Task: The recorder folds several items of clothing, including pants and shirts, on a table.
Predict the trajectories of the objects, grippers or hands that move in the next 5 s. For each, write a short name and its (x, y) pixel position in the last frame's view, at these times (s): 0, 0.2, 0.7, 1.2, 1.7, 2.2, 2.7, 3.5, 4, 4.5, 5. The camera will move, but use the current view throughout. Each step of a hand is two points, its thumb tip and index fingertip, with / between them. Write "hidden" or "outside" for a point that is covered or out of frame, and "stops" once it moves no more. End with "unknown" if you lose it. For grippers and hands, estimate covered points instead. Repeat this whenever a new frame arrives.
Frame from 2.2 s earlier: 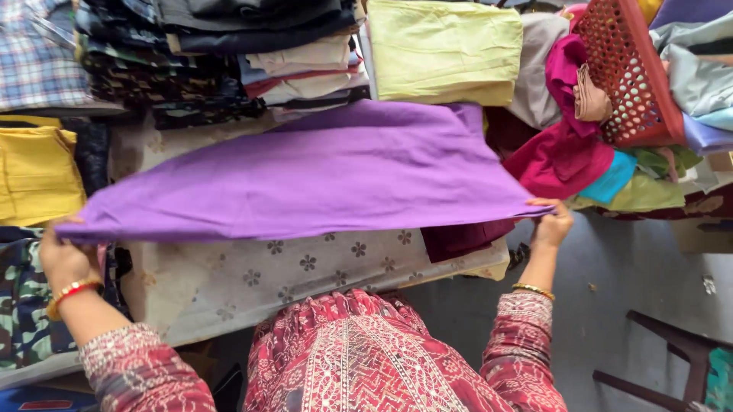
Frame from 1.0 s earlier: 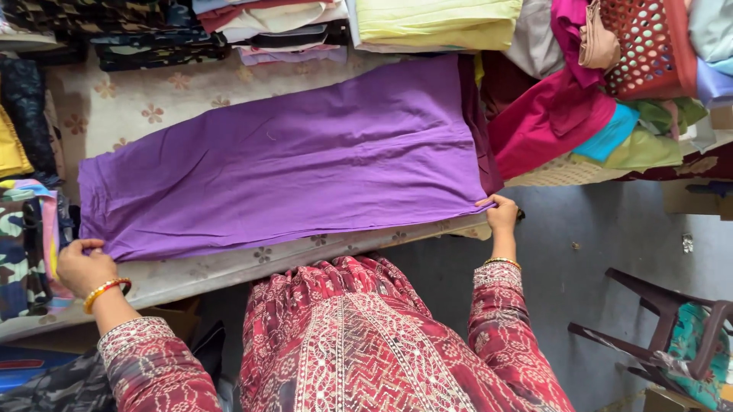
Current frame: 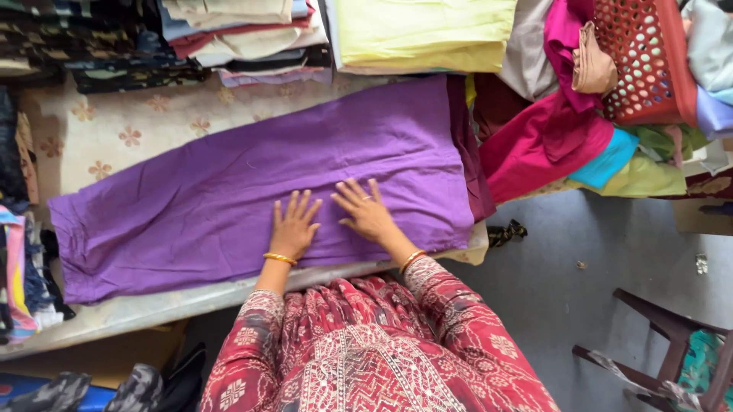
purple pants: (275, 192) (275, 192) (275, 192) (275, 192) (275, 192) (275, 192) (302, 195) (306, 202) (300, 208) (295, 210) (284, 216)
left hand: (313, 223)/(312, 198) (220, 209)/(190, 188) (288, 191)/(277, 161) (311, 198)/(304, 167) (164, 172)/(128, 165) (183, 277)/(141, 275) (128, 289)/(102, 312) (153, 301)/(128, 311) (144, 288)/(138, 296) (120, 303)/(107, 280) (128, 303)/(120, 300)
right hand: (348, 216)/(341, 186) (412, 179)/(427, 152) (389, 172)/(395, 141) (378, 167)/(377, 137) (449, 134)/(462, 112) (478, 216)/(483, 211) (479, 234)/(492, 226) (501, 175)/(495, 167) (497, 158)/(489, 152) (475, 172)/(483, 163) (487, 180)/(493, 175)

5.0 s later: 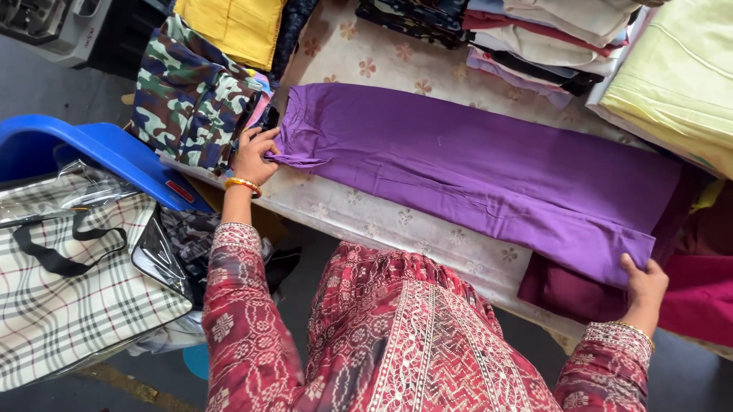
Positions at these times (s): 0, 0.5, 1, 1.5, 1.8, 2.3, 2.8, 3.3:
purple pants: (458, 166) (469, 184) (461, 187) (462, 176) (456, 177) (456, 177) (450, 175) (465, 179)
left hand: (276, 161)/(275, 155) (282, 166)/(273, 152) (295, 164)/(272, 139) (303, 169)/(302, 150) (374, 196)/(377, 166) (293, 176)/(251, 166) (302, 175)/(290, 164) (333, 183)/(334, 165)
right hand: (626, 253)/(635, 253) (674, 269)/(684, 271) (628, 263)/(648, 266) (621, 252)/(649, 249) (542, 225)/(568, 207) (561, 236)/(593, 224) (455, 225)/(459, 204) (453, 229)/(454, 212)

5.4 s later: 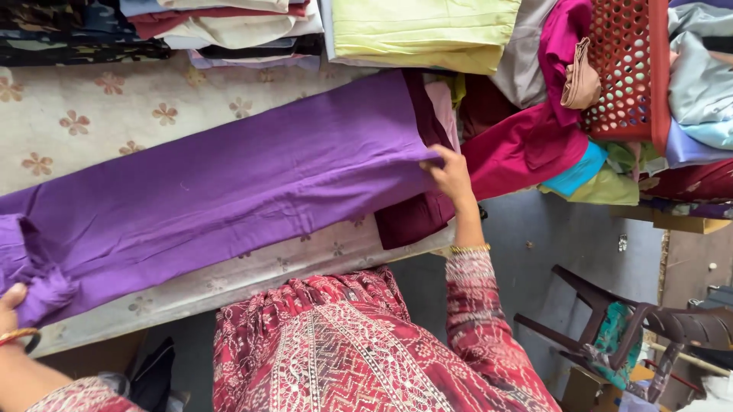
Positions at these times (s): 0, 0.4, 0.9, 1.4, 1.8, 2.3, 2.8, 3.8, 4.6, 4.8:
folded maroon and pink garments: (412, 215) (412, 215) (425, 180) (430, 173) (436, 165) (571, 169) (557, 170) outside outside outside
left hand: (25, 279)/(31, 283) (59, 274)/(19, 260) (264, 213)/(261, 185) (262, 210)/(257, 183) (259, 207)/(251, 179) (319, 211)/(315, 179) (380, 120)/(372, 95) outside outside outside
right hand: (421, 165)/(422, 154) (424, 168)/(449, 150) (408, 210)/(421, 216) (407, 205)/(404, 202) (412, 203)/(419, 194) (559, 191)/(582, 164) (565, 234)/(563, 178) (479, 16)/outside (509, 8)/outside (519, 75)/(555, 38)

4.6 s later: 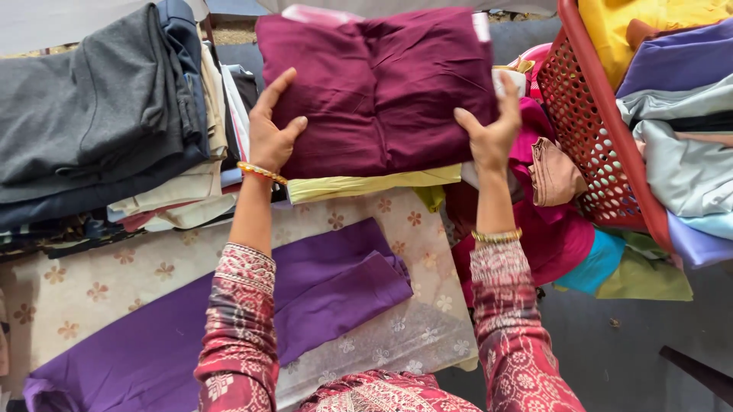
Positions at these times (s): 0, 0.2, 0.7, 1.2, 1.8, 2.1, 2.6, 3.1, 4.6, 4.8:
folded maroon and pink garments: (376, 94) (399, 114) (375, 287) (375, 287) (371, 289) (380, 311) (391, 310) (373, 275) (383, 113) (384, 105)
left hand: (305, 121)/(293, 73) (302, 124)/(307, 65) (397, 192)/(437, 177) (302, 311)/(281, 299) (332, 300)/(288, 283) (342, 282)/(319, 231) (311, 321)/(313, 290) (306, 303)/(288, 293) (345, 132)/(327, 96) (375, 166)/(367, 129)
right hand: (456, 114)/(498, 71) (463, 190)/(504, 138) (347, 406)/(335, 396) (428, 226)/(442, 206) (438, 252)/(445, 245) (408, 363)/(400, 362) (505, 287)/(511, 279) (443, 237)/(455, 219) (454, 135)/(479, 100) (404, 146)/(416, 101)

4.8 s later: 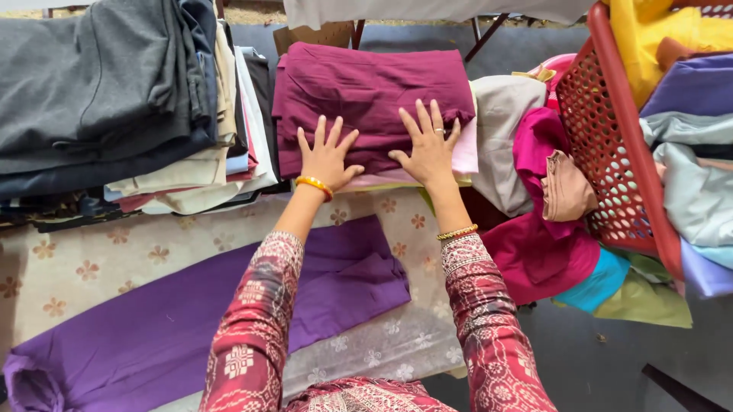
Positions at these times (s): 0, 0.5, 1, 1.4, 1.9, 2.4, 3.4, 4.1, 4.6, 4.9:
purple pants: (200, 320) (200, 320) (200, 320) (200, 320) (200, 320) (200, 320) (200, 320) (227, 307) (215, 328) (217, 260)
folded maroon and pink garments: (373, 109) (372, 112) (376, 118) (370, 118) (382, 127) stops
left hand: (361, 170)/(355, 131) (284, 141)/(289, 107) (292, 123)/(285, 114) (277, 126)/(282, 113) (344, 104)/(348, 91) (366, 101)/(369, 68) (307, 301)/(293, 272) (114, 384)/(40, 408) (38, 409)/(25, 388) outside
right hand: (392, 151)/(406, 107) (457, 146)/(457, 127) (474, 154)/(464, 131) (475, 152)/(466, 139) (382, 112)/(374, 79) (378, 102)/(372, 67) (398, 255)/(416, 231) (393, 260)/(409, 239) (414, 272)/(419, 251) (457, 239)/(469, 214)

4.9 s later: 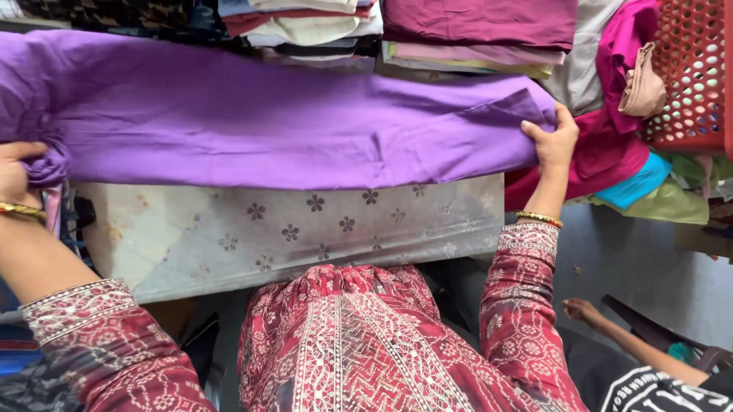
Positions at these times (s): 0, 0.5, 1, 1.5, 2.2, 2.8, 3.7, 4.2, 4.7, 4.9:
purple pants: (281, 124) (273, 161) (284, 160) (285, 155) (307, 151) (322, 142) (372, 104) (372, 104) (372, 104) (403, 118)
left hand: (41, 151)/(45, 150) (102, 191)/(43, 182) (113, 197)/(54, 172) (260, 183)/(248, 166) (251, 194)/(246, 176) (322, 198)/(323, 171) (259, 163)/(256, 144) (251, 182)/(234, 151) (371, 213)/(373, 181) (324, 190)/(315, 158)
right hand: (522, 125)/(538, 100) (556, 257)/(546, 258) (540, 209)/(540, 209) (440, 169)/(447, 159) (451, 172)/(454, 166) (452, 180)/(453, 173) (450, 160)/(466, 135) (435, 180)/(453, 156) (456, 173)/(490, 150) (475, 163)/(492, 155)

